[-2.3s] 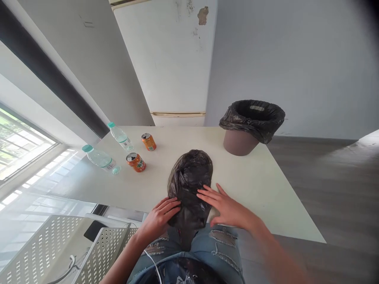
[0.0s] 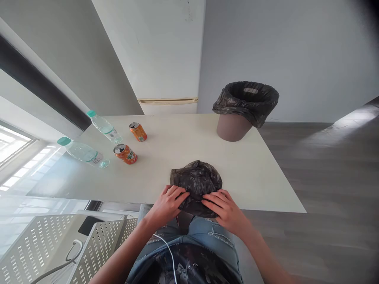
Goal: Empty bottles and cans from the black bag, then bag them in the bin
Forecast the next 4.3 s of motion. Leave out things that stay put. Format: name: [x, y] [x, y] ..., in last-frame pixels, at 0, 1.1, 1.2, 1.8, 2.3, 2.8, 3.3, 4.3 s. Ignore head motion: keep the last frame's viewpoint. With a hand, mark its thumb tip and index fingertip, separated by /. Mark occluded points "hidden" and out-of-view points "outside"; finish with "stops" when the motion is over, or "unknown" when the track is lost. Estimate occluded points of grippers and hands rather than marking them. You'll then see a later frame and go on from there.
black plastic bag: [196, 185] [199, 171] [199, 171] [199, 174] [201, 174] [201, 187] [200, 178] [188, 177]
left hand: [179, 205]/[190, 195] [200, 182]/[199, 166] [201, 183]/[200, 167] [200, 184]/[201, 167] [198, 182]/[201, 168] [187, 203]/[203, 191] [190, 179]/[192, 177] [182, 167]/[186, 161]
right hand: [216, 207]/[201, 203] [203, 176]/[200, 164] [203, 178]/[202, 166] [207, 174]/[205, 162] [208, 175]/[210, 165] [220, 205]/[206, 193] [204, 179]/[204, 176] [192, 172]/[186, 159]

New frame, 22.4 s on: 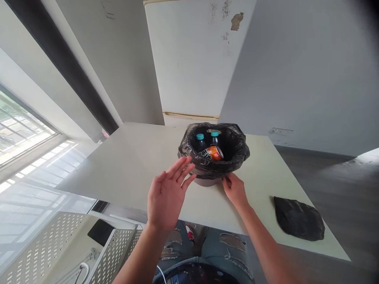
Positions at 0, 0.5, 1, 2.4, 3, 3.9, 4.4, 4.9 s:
black bin liner: [213, 149] [213, 149] [213, 149] [213, 125] [213, 127] [211, 138] [211, 137] [207, 142]
left hand: [165, 169]/[183, 159] [162, 172]/[192, 181] unknown
right hand: [224, 178]/[223, 180] [223, 178]/[224, 182] [233, 176]/[231, 180] [297, 91]/[312, 95] [319, 66]/[315, 93] [267, 100]/[280, 91] [281, 111]/[282, 98] unknown

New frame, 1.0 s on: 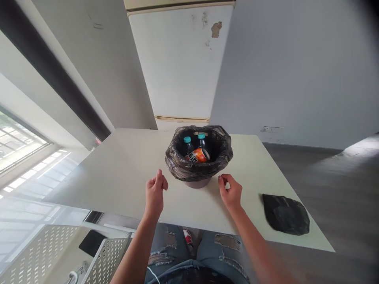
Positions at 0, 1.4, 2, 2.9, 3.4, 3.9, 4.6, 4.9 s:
black bin liner: [198, 153] [197, 129] [196, 132] [196, 141] [197, 141] [196, 145] [199, 144] [202, 145]
right hand: [221, 177]/[220, 181] [268, 94]/[281, 98] [279, 73]/[280, 96] [240, 104]/[251, 95] [255, 114]/[257, 101] unknown

